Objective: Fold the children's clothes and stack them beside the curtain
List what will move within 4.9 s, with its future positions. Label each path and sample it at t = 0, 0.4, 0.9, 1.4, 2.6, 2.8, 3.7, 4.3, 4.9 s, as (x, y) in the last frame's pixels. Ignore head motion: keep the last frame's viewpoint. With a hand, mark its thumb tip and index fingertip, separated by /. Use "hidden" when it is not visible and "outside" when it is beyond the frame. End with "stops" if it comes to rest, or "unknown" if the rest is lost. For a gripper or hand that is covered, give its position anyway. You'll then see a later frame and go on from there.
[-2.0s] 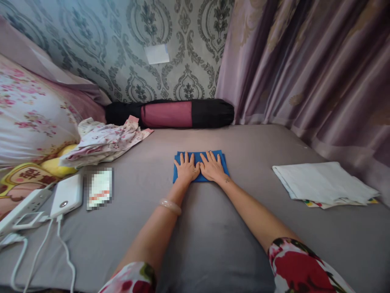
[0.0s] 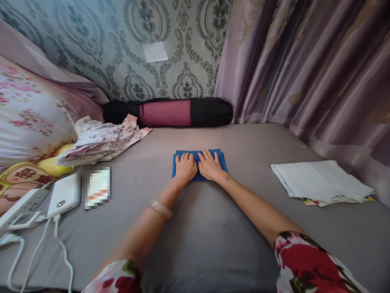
left hand: (194, 161)/(193, 155) (195, 161)/(194, 154) (195, 158)/(187, 148) (195, 159)/(187, 152) (184, 163)/(180, 157) (177, 165)/(174, 158) (174, 166)/(172, 160) (171, 168)/(173, 160) (166, 166)/(168, 158)
right hand: (200, 163)/(198, 154) (198, 163)/(196, 154) (201, 159)/(204, 147) (202, 159)/(208, 151) unknown

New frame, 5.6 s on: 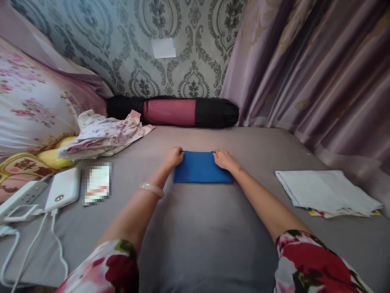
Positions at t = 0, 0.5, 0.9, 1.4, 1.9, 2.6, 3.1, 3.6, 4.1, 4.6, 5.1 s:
blue folded garment: (201, 167) (203, 168) (203, 167) (204, 143) (202, 163) stops
left hand: (183, 153)/(183, 151) (185, 155)/(184, 155) (183, 153)/(183, 151) (181, 132)/(184, 129) (178, 169)/(185, 168) (198, 164)/(196, 157) (205, 175)/(199, 159) (199, 159)/(194, 151) (198, 161)/(192, 152) (182, 168)/(179, 160) (182, 168)/(178, 159)

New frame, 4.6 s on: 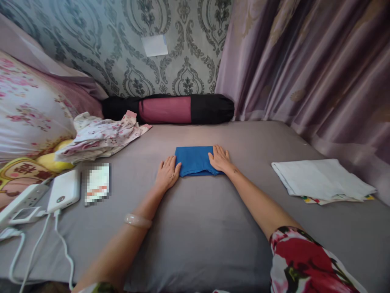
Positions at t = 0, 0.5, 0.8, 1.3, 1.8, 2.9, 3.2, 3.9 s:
left hand: (180, 165)/(177, 157) (179, 165)/(175, 157) (180, 165)/(175, 157) (178, 164)/(174, 157) (171, 164)/(173, 156) (171, 160)/(172, 154) (179, 164)/(178, 156) (182, 167)/(181, 159)
right hand: (209, 153)/(213, 146) (198, 153)/(202, 145) (194, 155)/(198, 148) (190, 153)/(194, 146) (186, 155)/(190, 147) (181, 153)/(183, 145) (201, 153)/(203, 145) (204, 154)/(205, 148)

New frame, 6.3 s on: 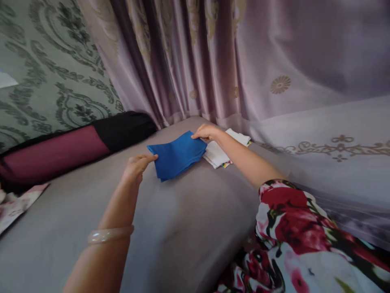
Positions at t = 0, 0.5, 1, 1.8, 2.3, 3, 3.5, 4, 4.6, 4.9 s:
blue folded garment: (178, 155) (218, 140) (229, 140) (228, 144) stops
right hand: (192, 138)/(198, 137) (228, 124)/(232, 122) unknown

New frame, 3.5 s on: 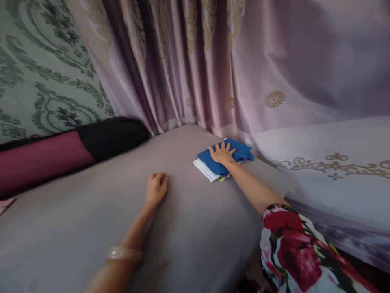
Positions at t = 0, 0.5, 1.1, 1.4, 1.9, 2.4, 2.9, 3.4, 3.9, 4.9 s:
left hand: (165, 178)/(167, 175) (102, 209)/(99, 203) (102, 210)/(99, 203) (102, 210)/(100, 203) (103, 210)/(100, 202) (103, 207)/(102, 200) (99, 209)/(99, 202) outside unknown
right hand: (210, 146)/(216, 144) (207, 149)/(213, 145) (198, 157)/(201, 152) (215, 144)/(220, 141) (226, 145)/(233, 144) unknown

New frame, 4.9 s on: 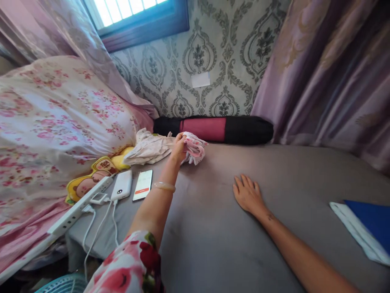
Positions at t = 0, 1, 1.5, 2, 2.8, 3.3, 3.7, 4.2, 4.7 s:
white and pink patterned child's shirt: (193, 147) (206, 167) (209, 166) (226, 169) (224, 162) (235, 180) (238, 196) (236, 194) (235, 191)
left hand: (188, 134)/(186, 135) (218, 162)/(222, 162) (242, 181)/(233, 162) (256, 192)/(246, 192) (221, 162)/(222, 161) (214, 159)/(217, 156) (230, 183)/(226, 184) (216, 162)/(218, 174) (220, 172)/(219, 166)
right hand: (236, 186)/(236, 177) (226, 174)/(223, 164) (239, 170)/(236, 166) unknown

